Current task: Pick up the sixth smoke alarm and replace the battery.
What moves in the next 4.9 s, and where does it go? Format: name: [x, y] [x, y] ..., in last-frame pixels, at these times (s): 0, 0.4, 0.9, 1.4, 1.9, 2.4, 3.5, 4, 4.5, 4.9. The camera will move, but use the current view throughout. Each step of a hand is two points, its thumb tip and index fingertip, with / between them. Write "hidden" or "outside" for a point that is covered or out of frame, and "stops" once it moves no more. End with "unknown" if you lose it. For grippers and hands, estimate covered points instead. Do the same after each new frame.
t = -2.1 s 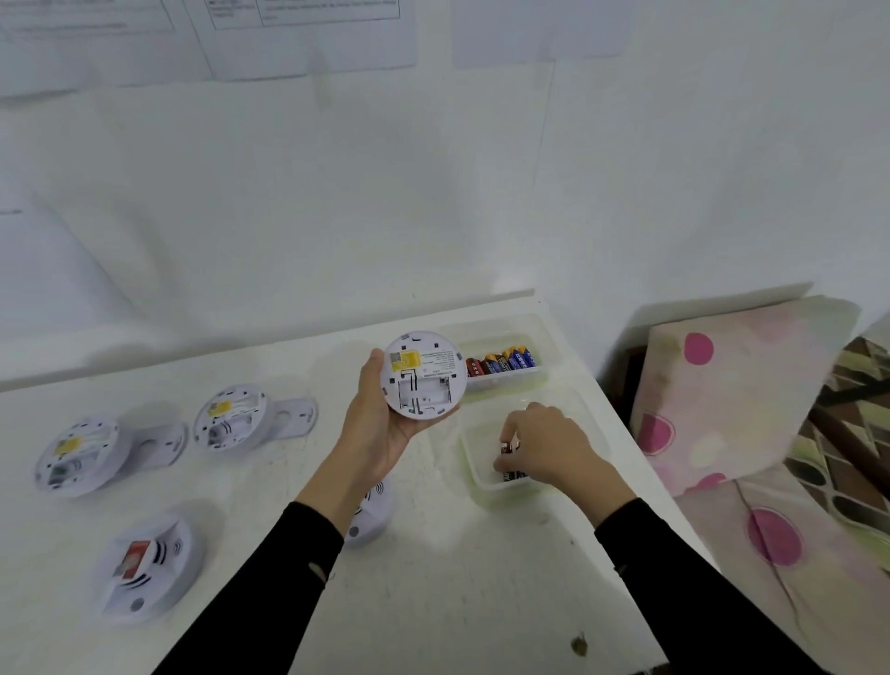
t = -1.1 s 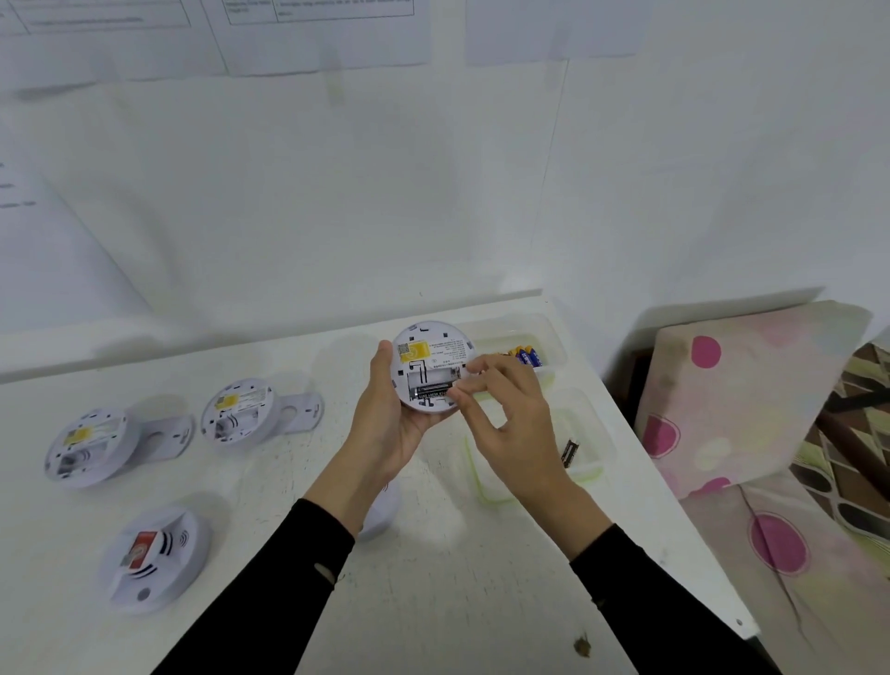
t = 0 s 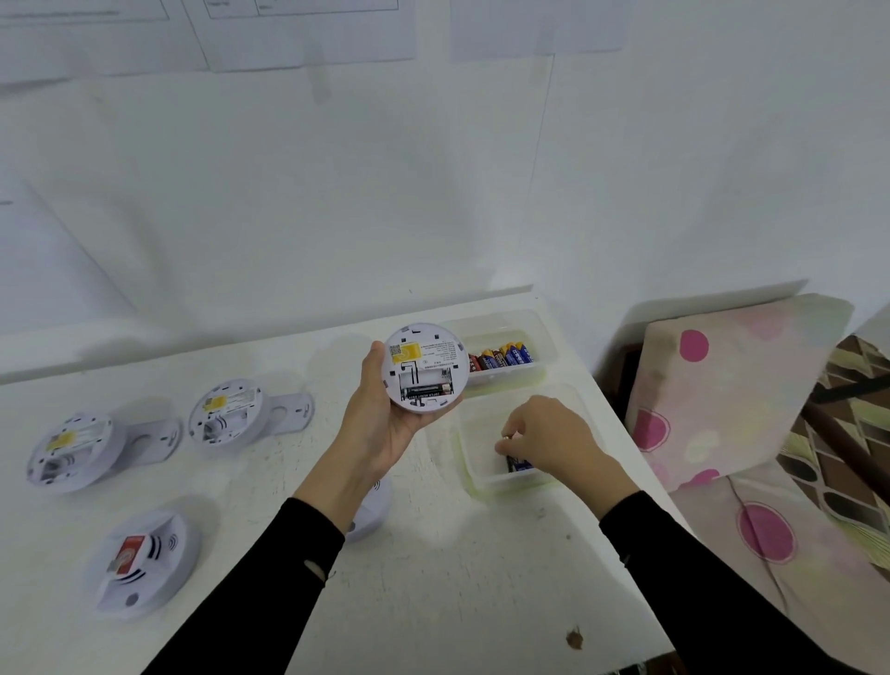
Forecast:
round white smoke alarm: [424, 367] [430, 374] [436, 385] [437, 379] [434, 376] [431, 378] [290, 374] [319, 366] [327, 364] [330, 362]
white mounting plate: hidden hidden [367, 401] hidden hidden hidden [375, 406] [347, 354] [329, 362] [331, 360]
black AA battery: [426, 391] [433, 396] [439, 406] [439, 398] [433, 397] [434, 401] [302, 398] [326, 398] hidden hidden
black AA battery: [512, 461] [462, 382] [447, 391] [442, 386] [437, 383] [435, 387] [299, 383] [320, 383] hidden hidden
left hand: [385, 345]/[421, 345] [390, 351]/[435, 351] [401, 357]/[449, 362] [417, 375]/[442, 359] [413, 372]/[415, 343] [419, 384]/[417, 349] [239, 360]/[289, 348] [284, 361]/[327, 342] [290, 363]/[309, 330] [291, 346]/[323, 325]
right hand: [502, 441]/[516, 443] [466, 364]/[457, 345] [430, 386]/[418, 376] [470, 368]/[463, 346] [475, 370]/[467, 348] [471, 372]/[465, 348] [390, 426]/[376, 389] [328, 381]/[346, 321] [322, 389]/[342, 325] [323, 391]/[350, 325]

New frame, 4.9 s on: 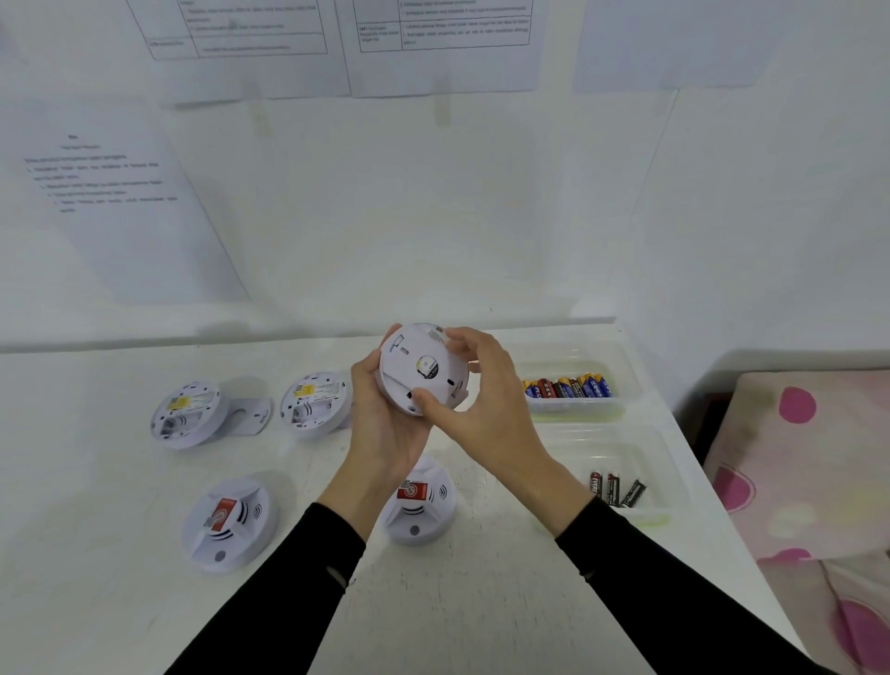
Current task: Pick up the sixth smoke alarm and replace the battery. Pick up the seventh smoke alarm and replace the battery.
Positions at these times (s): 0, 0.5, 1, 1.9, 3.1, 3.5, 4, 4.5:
round white smoke alarm: [421, 369] [428, 372] [427, 367] [433, 365] [456, 400] [446, 403] stops
round white smoke alarm: [316, 404] [316, 404] [316, 404] [316, 404] [316, 404] [316, 404] [309, 403] [370, 373]
left hand: [388, 349]/[415, 333] [393, 353]/[421, 333] [390, 350]/[413, 328] [395, 332]/[433, 320] [475, 429]/[432, 362] [432, 392]/[403, 362] [340, 419]/[273, 386] [411, 413]/[346, 348]
right hand: [414, 396]/[446, 337] [408, 394]/[448, 344] [401, 388]/[455, 342] [413, 383]/[473, 363] [484, 441]/[481, 441] [479, 419]/[476, 426] [368, 420]/[364, 424] [451, 392]/[422, 390]

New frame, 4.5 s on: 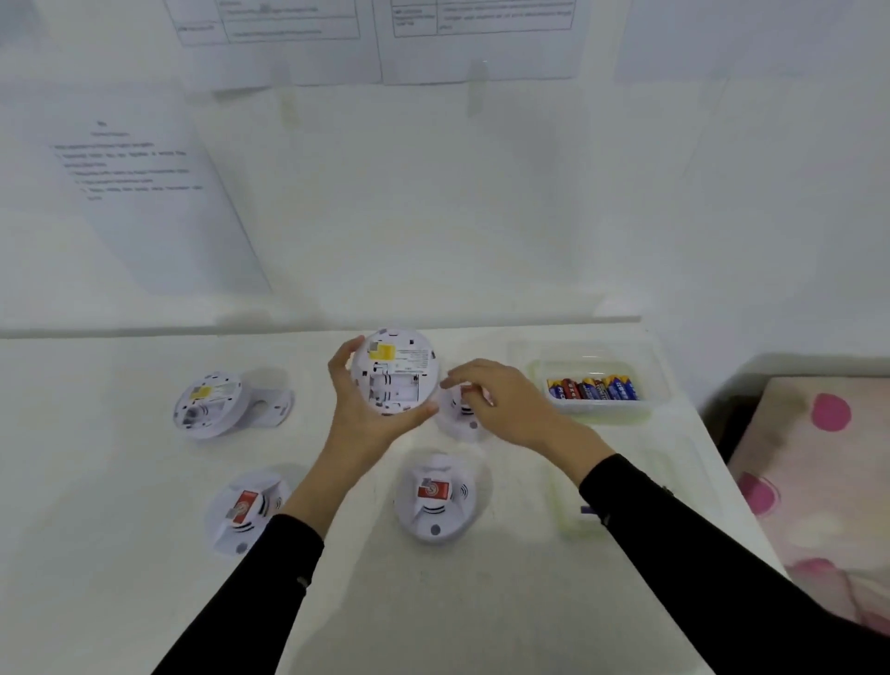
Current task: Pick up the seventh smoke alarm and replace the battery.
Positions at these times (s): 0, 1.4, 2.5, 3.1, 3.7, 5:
round white smoke alarm: [395, 370] [595, 394] [593, 394] [576, 398] [584, 409] [457, 406]
black AA battery: hidden [595, 415] [569, 415] [559, 419] [563, 432] [464, 426]
black AA battery: [642, 495] [642, 495] [642, 495] [636, 422] [575, 418] [464, 413]
left hand: [435, 412]/[371, 344] [531, 364]/[565, 369] [532, 363]/[568, 375] [523, 366]/[554, 377] [532, 376]/[578, 395] [440, 400]/[449, 383]
right hand: [475, 390]/[446, 388] [611, 408]/[615, 410] [653, 416]/[664, 440] [632, 402]/[633, 397] [566, 412]/[553, 405] [531, 375]/[512, 353]

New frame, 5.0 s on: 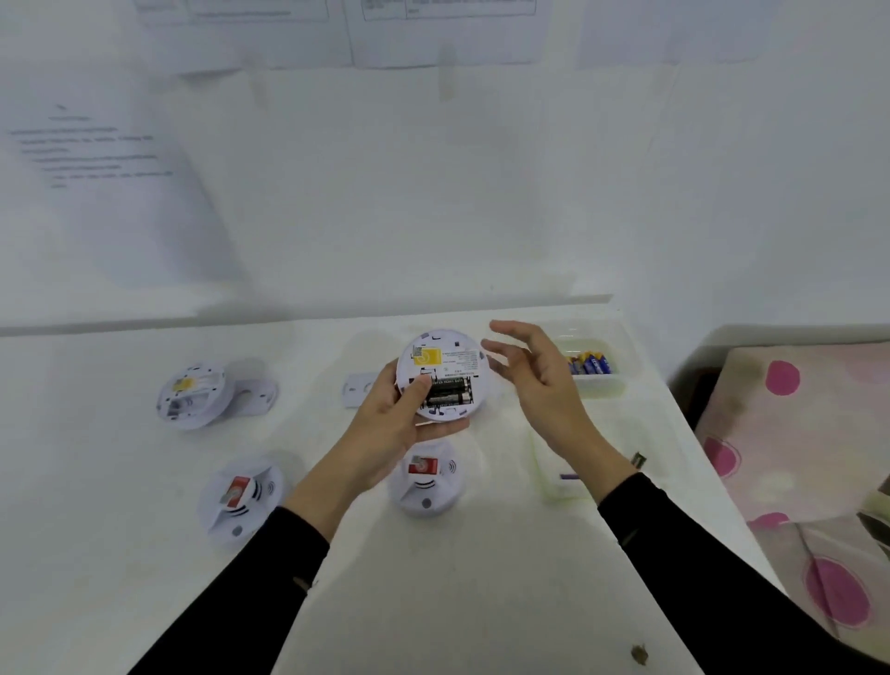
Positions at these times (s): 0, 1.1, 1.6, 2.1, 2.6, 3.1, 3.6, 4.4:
round white smoke alarm: [442, 374] [214, 363] [229, 361] [235, 354] [230, 352] [211, 352] [314, 376] [340, 388]
round white smoke alarm: [195, 395] [195, 395] [195, 395] [195, 395] [195, 395] [195, 395] [195, 395] [208, 383]
white mounting plate: [360, 390] [277, 340] [259, 358] [259, 351] [259, 350] [265, 353] hidden hidden
black AA battery: [448, 398] [232, 387] hidden hidden hidden hidden hidden hidden
black AA battery: [448, 385] [205, 373] hidden hidden hidden hidden hidden hidden
left hand: [425, 375]/[432, 360] [177, 355]/[232, 347] [187, 351]/[243, 341] [189, 348]/[233, 334] [183, 344]/[221, 335] [204, 345]/[210, 332] [331, 415]/[304, 343] [231, 386]/[183, 352]
right hand: [509, 349]/[491, 328] [203, 368]/[247, 320] [185, 387]/[221, 330] [190, 377]/[222, 318] [188, 379]/[222, 323] [186, 366]/[236, 328] [374, 339]/[354, 355] [269, 382]/[261, 369]

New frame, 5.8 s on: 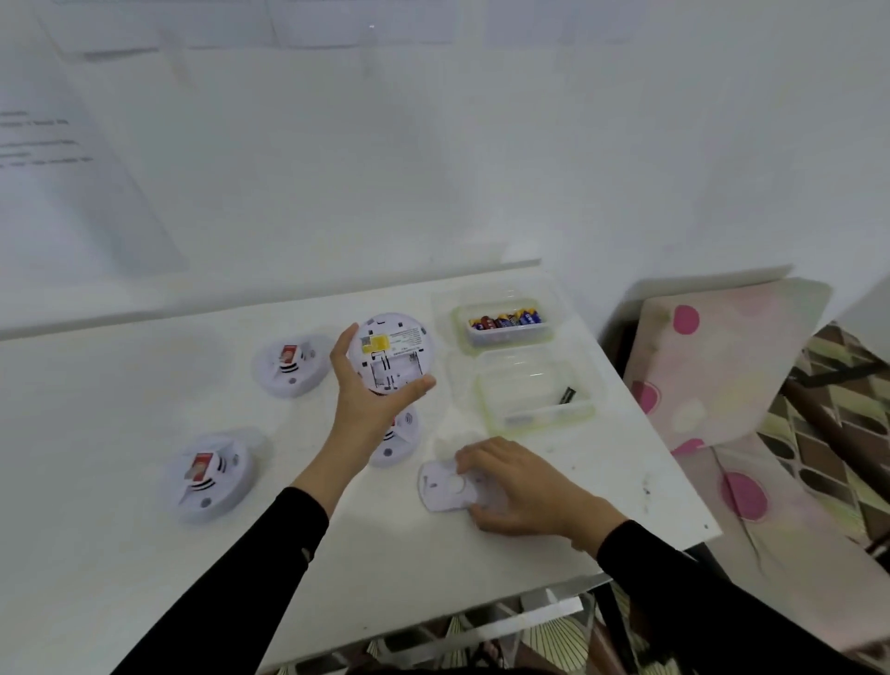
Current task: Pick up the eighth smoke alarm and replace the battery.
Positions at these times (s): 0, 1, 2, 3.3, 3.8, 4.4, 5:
round white smoke alarm: [391, 352] [455, 323] [470, 310] [475, 316] [476, 318] [488, 324] [491, 325]
black AA battery: [567, 397] [567, 397] [567, 397] [565, 394] [529, 321] [510, 303] [500, 331]
blue and yellow AA battery: [520, 419] [518, 354] [472, 332] [473, 342] [474, 343] [486, 346] [484, 351]
left hand: [425, 379]/[363, 325] [411, 314]/[445, 311] [432, 299]/[465, 300] [445, 301]/[471, 307] [444, 303]/[472, 308] [450, 306]/[486, 311] [458, 307]/[497, 312]
right hand: [473, 509]/[463, 472] [522, 359]/[515, 354] [491, 333]/[489, 324] [560, 393]/[544, 395] [534, 318]/[522, 305] [509, 303]/[505, 281] [480, 334]/[488, 321]

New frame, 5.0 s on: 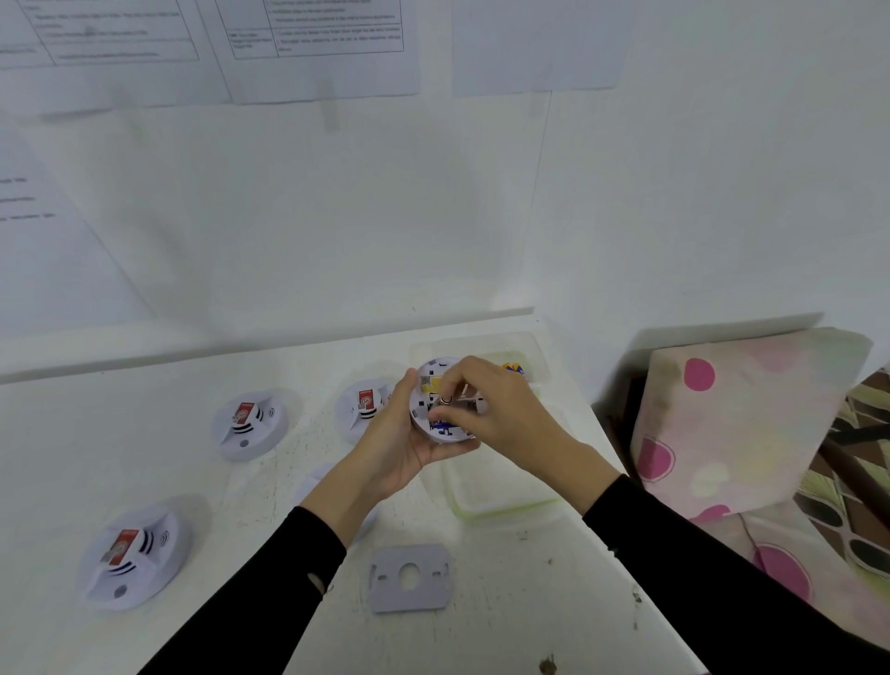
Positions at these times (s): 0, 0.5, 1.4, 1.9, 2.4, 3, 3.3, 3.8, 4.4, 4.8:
round white smoke alarm: [445, 399] [442, 403] [440, 392] [429, 397] [357, 420] [354, 414] [379, 401] [382, 383] [381, 372] [380, 376]
white mounting plate: [409, 578] [409, 578] [409, 578] [409, 578] [407, 584] [409, 410] [396, 392] [383, 381] [382, 370] [384, 371]
black AA battery: [458, 405] [448, 409] [445, 401] [434, 410] [359, 440] [358, 436] hidden hidden hidden hidden
blue and yellow AA battery: [444, 425] [441, 430] [441, 415] [432, 422] [367, 445] [370, 440] hidden hidden hidden hidden
left hand: [417, 372]/[462, 378] [413, 376]/[462, 386] [425, 392]/[443, 379] [415, 397]/[420, 377] [327, 412]/[355, 404] [317, 404]/[364, 393] [348, 394]/[394, 375] [342, 369]/[389, 352] [340, 356]/[374, 334] [341, 351]/[373, 327]
right hand: [433, 408]/[444, 394] [428, 412]/[419, 404] [469, 406]/[462, 370] [460, 407]/[458, 375] [409, 635]/[405, 559] [399, 445]/[416, 382] [391, 421]/[405, 376] [371, 412]/[395, 351] [377, 401]/[395, 334] [365, 405]/[386, 350]

